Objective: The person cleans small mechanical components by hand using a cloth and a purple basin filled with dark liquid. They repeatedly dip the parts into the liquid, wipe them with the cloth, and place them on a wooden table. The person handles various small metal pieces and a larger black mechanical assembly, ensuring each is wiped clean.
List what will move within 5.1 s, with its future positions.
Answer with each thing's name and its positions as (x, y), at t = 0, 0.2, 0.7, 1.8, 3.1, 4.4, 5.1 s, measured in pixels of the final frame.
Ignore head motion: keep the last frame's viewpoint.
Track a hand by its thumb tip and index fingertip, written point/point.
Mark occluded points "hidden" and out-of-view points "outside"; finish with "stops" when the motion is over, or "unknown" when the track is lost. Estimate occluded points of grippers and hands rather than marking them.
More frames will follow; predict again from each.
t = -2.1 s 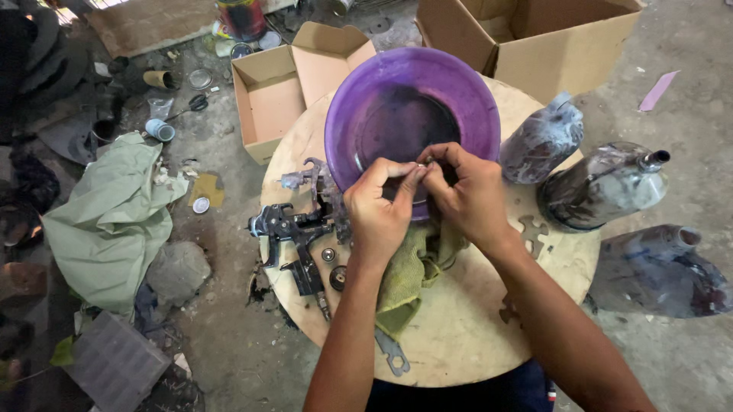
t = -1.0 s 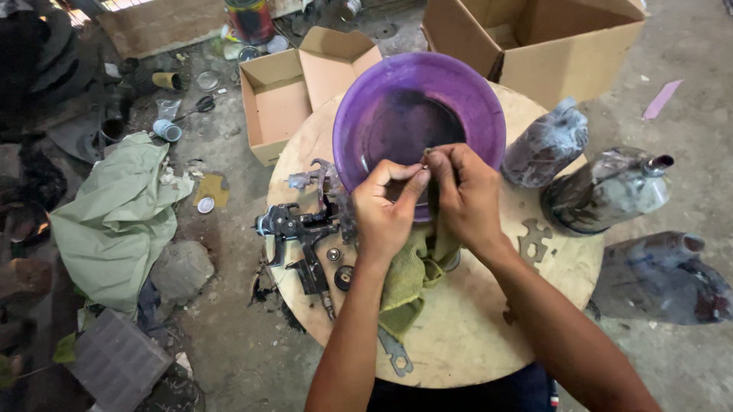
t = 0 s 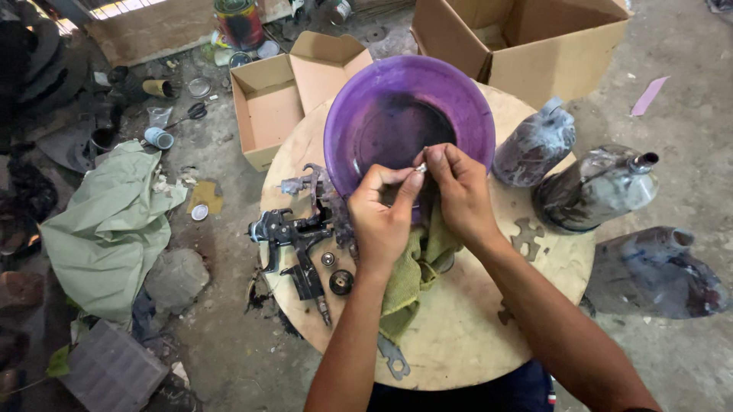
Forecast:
small silver nozzle: (420, 168) (420, 167) (414, 166) (417, 165) (400, 163) (409, 163) (413, 167)
left hand: (418, 174)/(412, 178) (417, 175)/(411, 181) (404, 170)/(411, 160) (421, 178)/(415, 162) (392, 173)/(398, 151) (404, 171)/(401, 156) (408, 175)/(405, 161)
right hand: (430, 148)/(419, 160) (432, 151)/(422, 164) (445, 149)/(424, 158) (439, 152)/(433, 156) (443, 159)/(450, 154) (426, 171)/(425, 164) (427, 176)/(428, 168)

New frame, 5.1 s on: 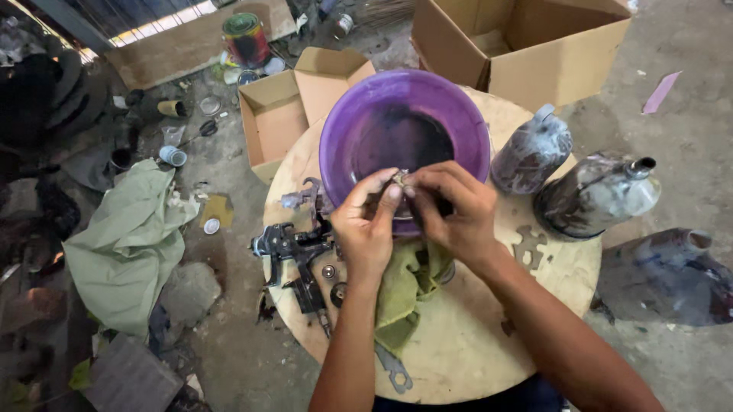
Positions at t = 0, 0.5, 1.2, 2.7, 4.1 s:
right hand: (412, 188)/(412, 180) (413, 185)/(415, 168) (413, 181)/(414, 170) (414, 178)/(412, 174) (429, 158)/(422, 152)

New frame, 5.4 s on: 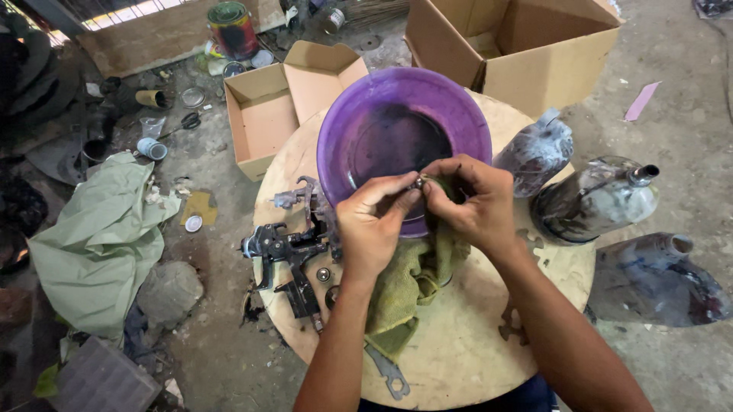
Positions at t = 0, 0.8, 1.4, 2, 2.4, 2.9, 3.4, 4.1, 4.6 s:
left hand: (415, 189)/(412, 173) (421, 190)/(418, 178) (417, 191)/(411, 176) (417, 192)/(408, 175) (411, 189)/(405, 167) (402, 183)/(400, 164) (408, 188)/(407, 174) stops
right hand: (430, 182)/(430, 171) (434, 160)/(433, 158) (427, 174)/(431, 165) (447, 153)/(444, 154) (448, 165)/(455, 162) (450, 164)/(457, 163) (429, 178)/(430, 168) (430, 181)/(429, 170) (433, 189)/(440, 167)

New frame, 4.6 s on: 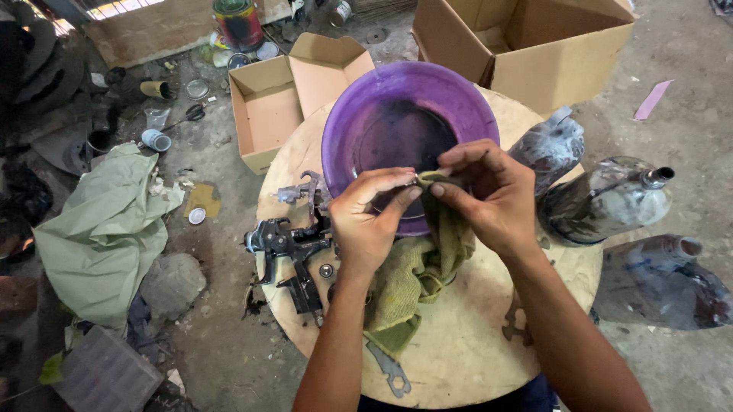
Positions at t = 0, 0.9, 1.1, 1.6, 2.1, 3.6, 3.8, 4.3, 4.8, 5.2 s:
small silver nozzle: (417, 180) (420, 181) (420, 181) (424, 189) (436, 190) (434, 187) (432, 185) (431, 187) (432, 187) (423, 178)
left hand: (416, 187)/(409, 175) (416, 190)/(413, 179) (417, 188)/(412, 178) (419, 192)/(416, 181) (426, 197)/(427, 192) (425, 192)/(424, 178) (428, 194)/(422, 176) (427, 190)/(424, 177) (424, 194)/(421, 183) (416, 188)/(411, 174)
right hand: (436, 186)/(444, 164) (438, 187)/(447, 167) (438, 185)/(437, 169) (437, 191)/(434, 176) (444, 185)/(440, 182) (443, 183)/(442, 173) (443, 185)/(443, 174) (444, 187)/(443, 174) (441, 185)/(442, 174) (474, 167)/(475, 160)

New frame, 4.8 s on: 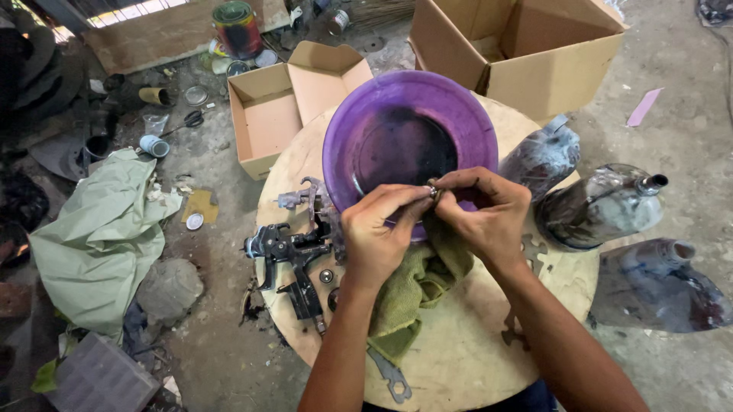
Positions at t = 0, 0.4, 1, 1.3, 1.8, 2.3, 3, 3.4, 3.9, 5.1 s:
olive green cloth: (419, 282) (421, 272) (417, 286) (414, 301) (421, 293) (423, 296) (420, 298) (442, 295) (433, 259) (425, 267)
small silver nozzle: (432, 191) (423, 183) (426, 186) (416, 201) (328, 284) (330, 287) hidden hidden hidden hidden
round silver ring fitting: hidden hidden hidden hidden hidden hidden hidden (408, 211) (411, 160) (416, 174)
left hand: (424, 199)/(421, 187) (416, 193)/(411, 179) (419, 197)/(414, 182) (411, 212)/(406, 196) (332, 291)/(331, 273) (333, 292)/(338, 274) (391, 210)/(406, 202) (400, 210)/(415, 199) (412, 175)/(408, 145) (413, 183)/(411, 166)
right hand: (441, 189)/(441, 179) (473, 171)/(474, 165) (456, 187)/(451, 184) (447, 297)/(442, 274) (459, 299)/(467, 293) (457, 306)/(465, 298) (461, 324)/(467, 299) (527, 347)/(509, 301) (458, 168)/(474, 148) (431, 168)/(424, 167)

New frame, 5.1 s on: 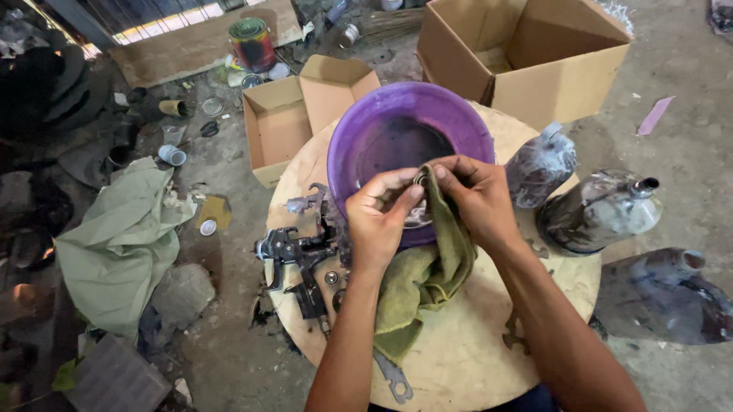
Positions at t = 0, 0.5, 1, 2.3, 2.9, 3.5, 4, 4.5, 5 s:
round silver ring fitting: (419, 180) (412, 180) (400, 183) hidden hidden hidden hidden hidden (416, 171)
left hand: (417, 188)/(415, 172) (410, 184)/(409, 167) (387, 186)/(392, 169) (410, 205)/(417, 197) (413, 211)/(431, 196) (414, 210)/(427, 199) (420, 208)/(430, 203) (425, 204)/(432, 194) (416, 173)/(412, 155)
right hand: (434, 174)/(428, 173) (420, 184)/(427, 176) (436, 185)/(435, 175) (476, 146)/(476, 145) (475, 152)/(475, 151) (469, 156)/(471, 154) (465, 158)/(467, 154) (464, 157)/(467, 153) (453, 164)/(461, 155)

